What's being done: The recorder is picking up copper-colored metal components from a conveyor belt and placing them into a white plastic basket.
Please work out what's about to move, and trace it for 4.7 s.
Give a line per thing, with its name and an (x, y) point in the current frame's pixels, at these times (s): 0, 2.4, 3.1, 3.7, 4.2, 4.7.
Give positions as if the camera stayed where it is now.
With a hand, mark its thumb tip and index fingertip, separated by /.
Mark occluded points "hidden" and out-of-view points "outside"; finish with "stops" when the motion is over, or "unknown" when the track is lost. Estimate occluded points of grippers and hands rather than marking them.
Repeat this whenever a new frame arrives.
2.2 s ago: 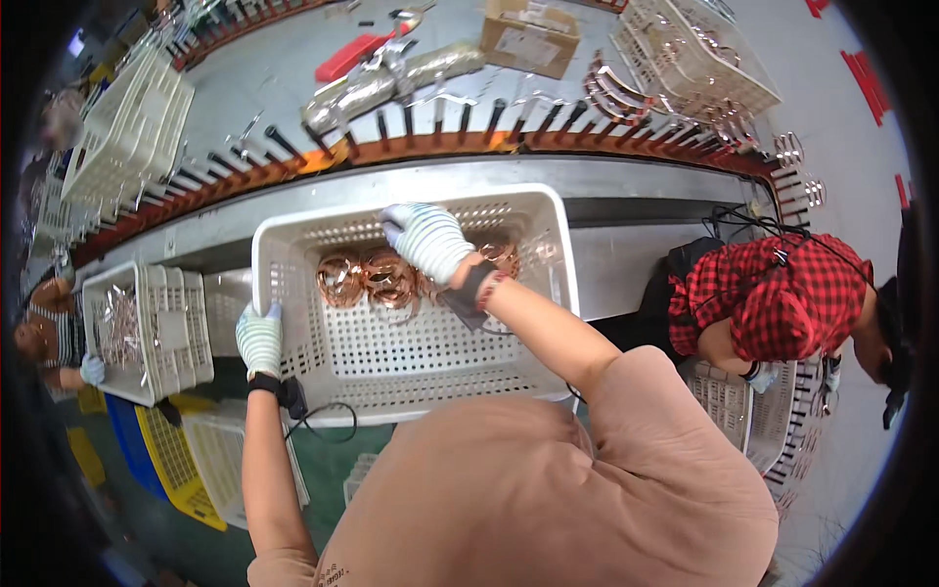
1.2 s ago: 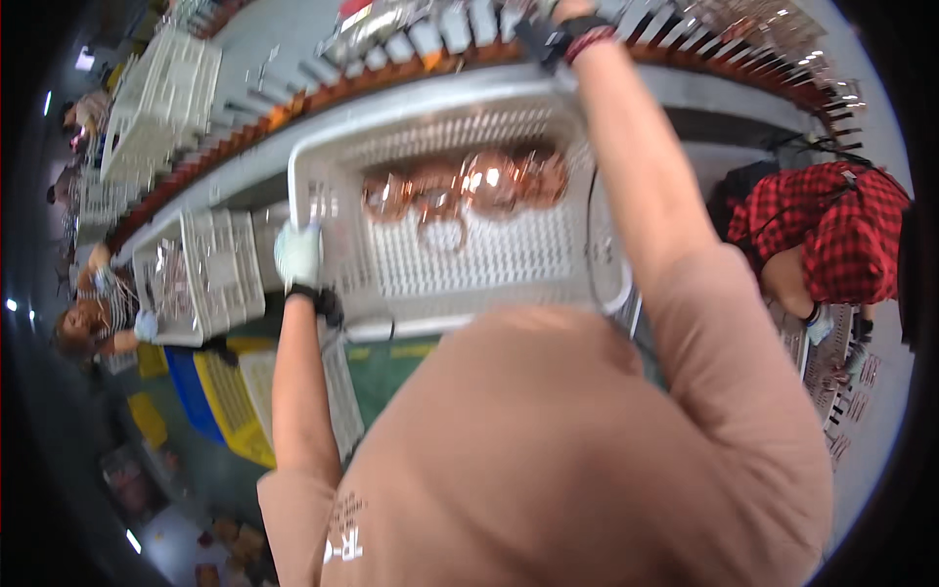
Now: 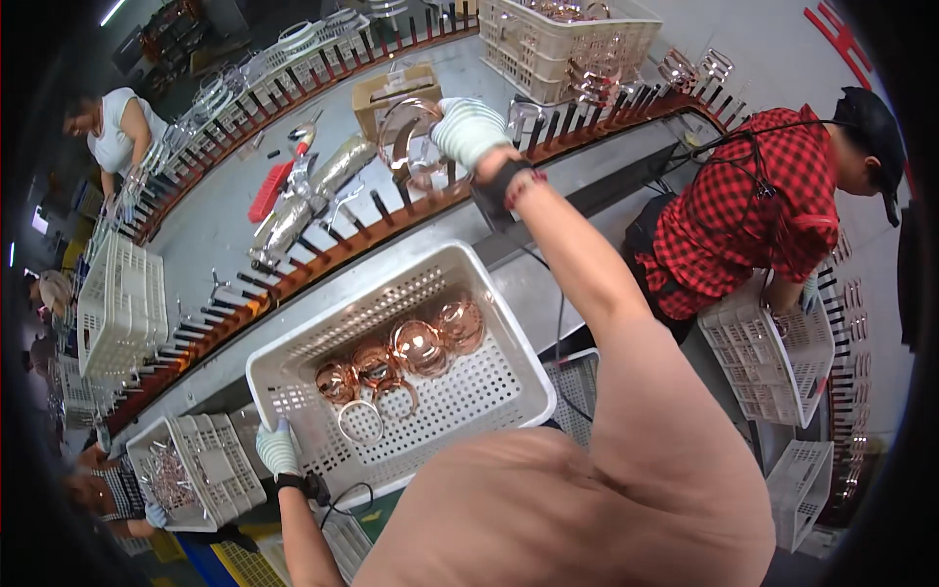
bunch of copper rings: (411, 138) (403, 356) (382, 400) (386, 422) stops
bunch of copper rings: hidden hidden hidden hidden (567, 87) (517, 70)
left hand: (281, 419)/(274, 421) (288, 407)/(280, 414) (300, 396)/(299, 394) (305, 397)/(304, 395) (295, 403)/(288, 404) (296, 412)/(287, 414)
right hand: (439, 124)/(441, 117) (410, 318)/(405, 313) (405, 393)/(397, 380) (395, 362)/(393, 356) (583, 107)/(561, 124) (549, 46)/(546, 32)

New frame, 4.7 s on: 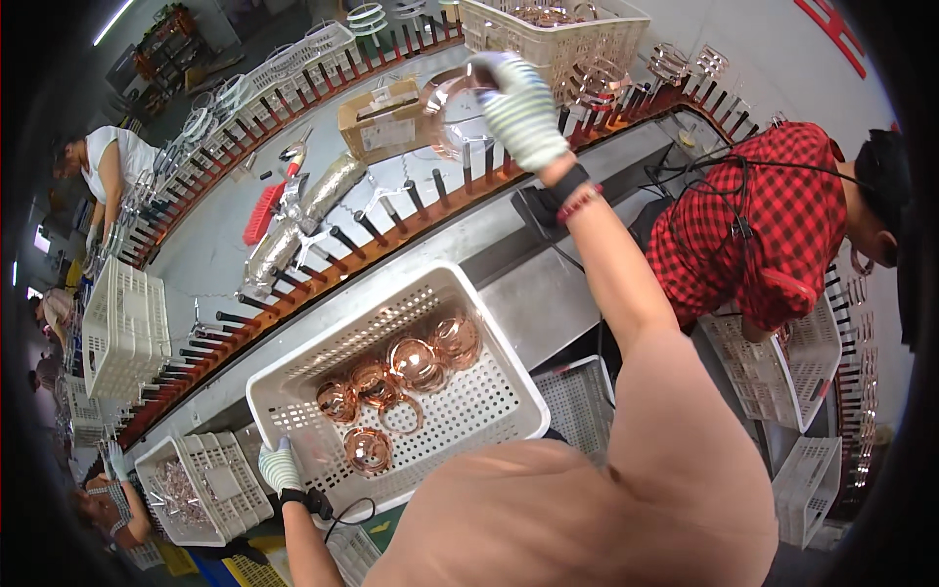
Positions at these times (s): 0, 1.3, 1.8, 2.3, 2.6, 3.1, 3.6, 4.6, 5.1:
bunch of copper rings: (458, 109) (657, 144) hidden hidden hidden hidden (387, 397) (383, 439) (380, 425)
left hand: (284, 436)/(277, 438) (294, 427)/(288, 433) (298, 410)/(295, 408) (301, 402)/(299, 400) (301, 403)/(297, 401) (299, 400)/(296, 399) (303, 400)/(303, 398) (404, 430)/(408, 417) (360, 444)/(367, 429)
right hand: (491, 77)/(489, 62) (632, 122)/(635, 109) (447, 160)/(440, 146) (370, 194)/(371, 184) (368, 188)/(372, 195) (391, 395)/(386, 395) (391, 390)/(378, 379) (523, 403)/(516, 391) (525, 402)/(522, 386)

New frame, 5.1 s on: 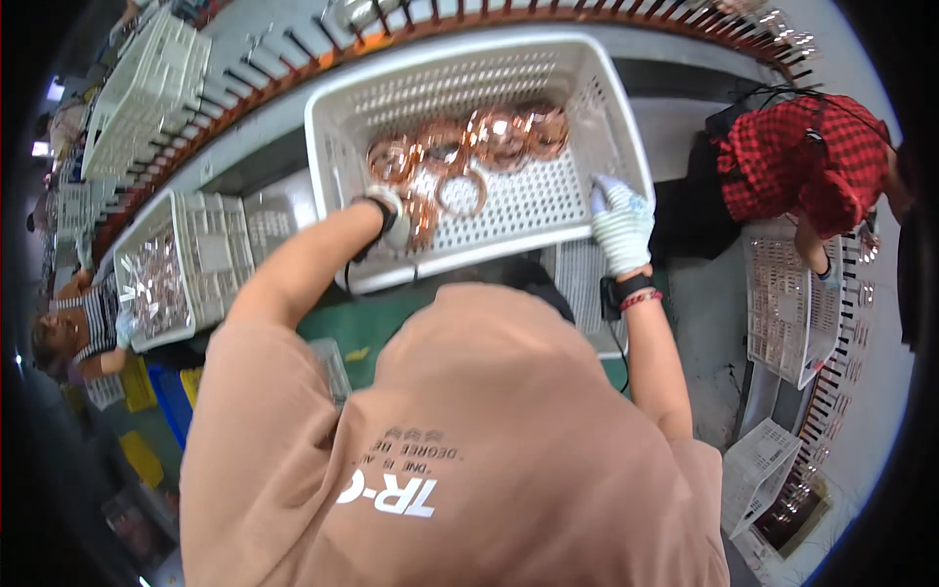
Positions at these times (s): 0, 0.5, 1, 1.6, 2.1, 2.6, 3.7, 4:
left hand: (387, 237)/(395, 227) (484, 100)/(486, 96) outside outside outside outside outside outside

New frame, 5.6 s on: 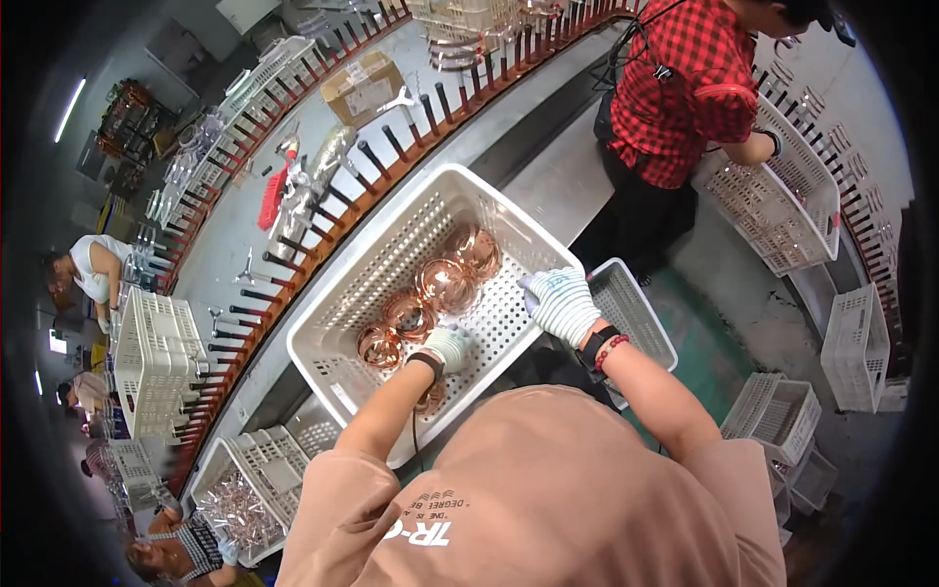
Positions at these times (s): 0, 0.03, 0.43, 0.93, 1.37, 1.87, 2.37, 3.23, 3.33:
bunch of copper rings: (456, 51) (456, 51) (456, 51) (448, 46) (501, 21) (509, 10) (509, 6) outside outside
left hand: (466, 354)/(470, 339) (467, 353)/(471, 338) (423, 109)/(427, 117) (391, 50)/(392, 45) (447, 35)/(462, 41) (430, 44)/(431, 34) (470, 31)/(477, 28) (458, 8)/(461, 8) (475, 13)/(479, 17)
right hand: (528, 296)/(527, 291) (527, 295)/(526, 291) (525, 299)/(526, 289) (529, 295)/(533, 284) (523, 299)/(529, 292) (520, 304)/(526, 292) (519, 309)/(517, 292) stops

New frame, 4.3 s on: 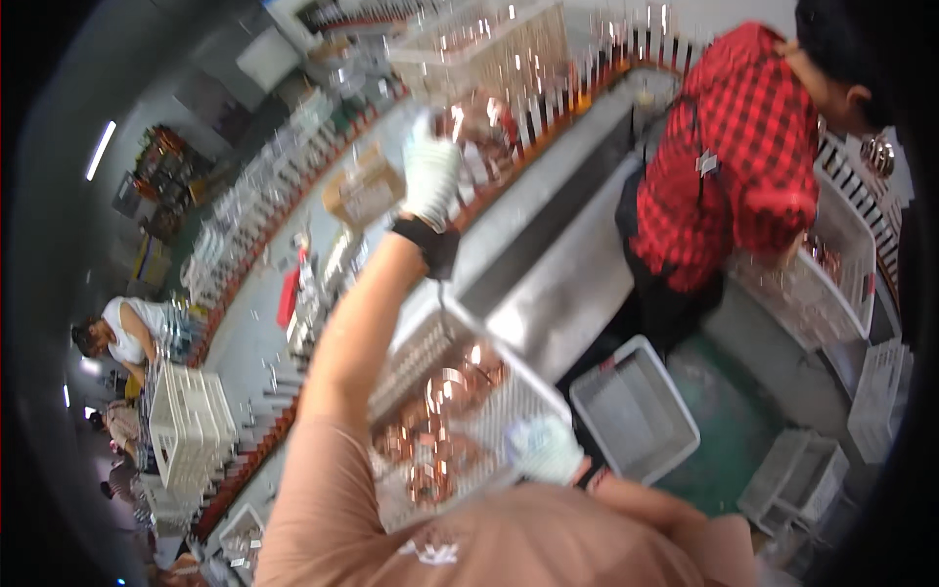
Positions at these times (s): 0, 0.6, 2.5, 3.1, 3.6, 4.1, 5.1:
bunch of copper rings: (472, 139) (465, 437) (480, 431) stops
bunch of copper rings: hidden hidden (548, 99) (492, 132) (510, 105) (525, 84) (560, 100)
left hand: (448, 124)/(441, 111) (453, 433)/(451, 418) (431, 498)/(429, 491) (431, 490)/(430, 484) (432, 490)/(429, 485) (426, 491)/(426, 489) (459, 463)/(452, 460)
right hand: (513, 455)/(509, 433) (522, 437)/(519, 419) (547, 93)/(549, 95) (504, 109)/(498, 89) unknown

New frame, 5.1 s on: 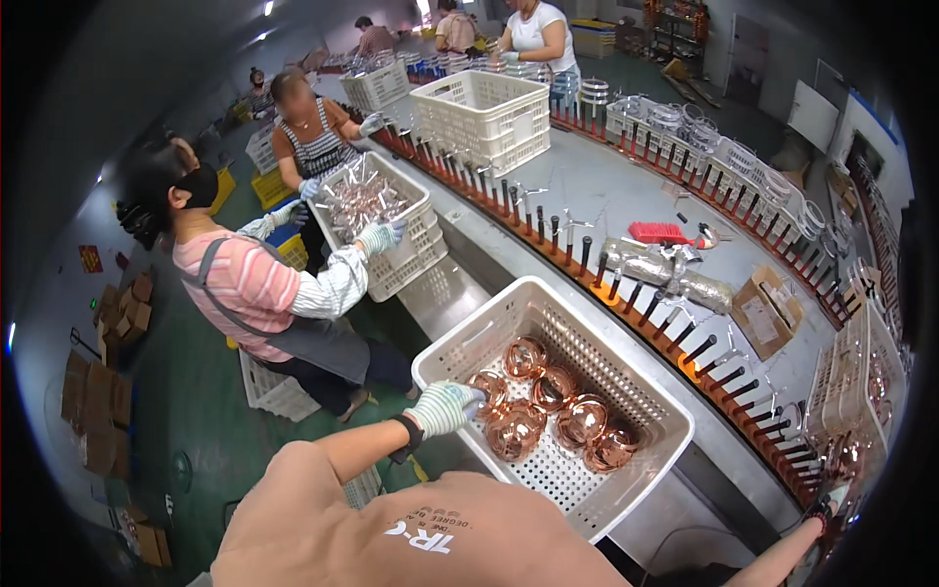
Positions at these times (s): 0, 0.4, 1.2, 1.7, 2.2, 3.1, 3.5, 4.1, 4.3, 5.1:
bunch of copper rings: (847, 458) (822, 457) (846, 476) (836, 465) (847, 460) (846, 481) (832, 458) (590, 430) (587, 395) (581, 369)
left hand: (475, 407)/(478, 399) (500, 423)/(504, 418) (523, 447)/(525, 438) (533, 447)/(534, 440) (524, 440)/(528, 433) (538, 425)/(544, 421) (542, 424)/(547, 420) (541, 427)/(548, 420) (541, 428)/(550, 421) (551, 424)/(557, 415)
right hand: (847, 447)/(841, 447) (831, 462)/(830, 462) (848, 482)/(853, 475) (845, 468)/(849, 460) (826, 481)/(833, 485) unknown

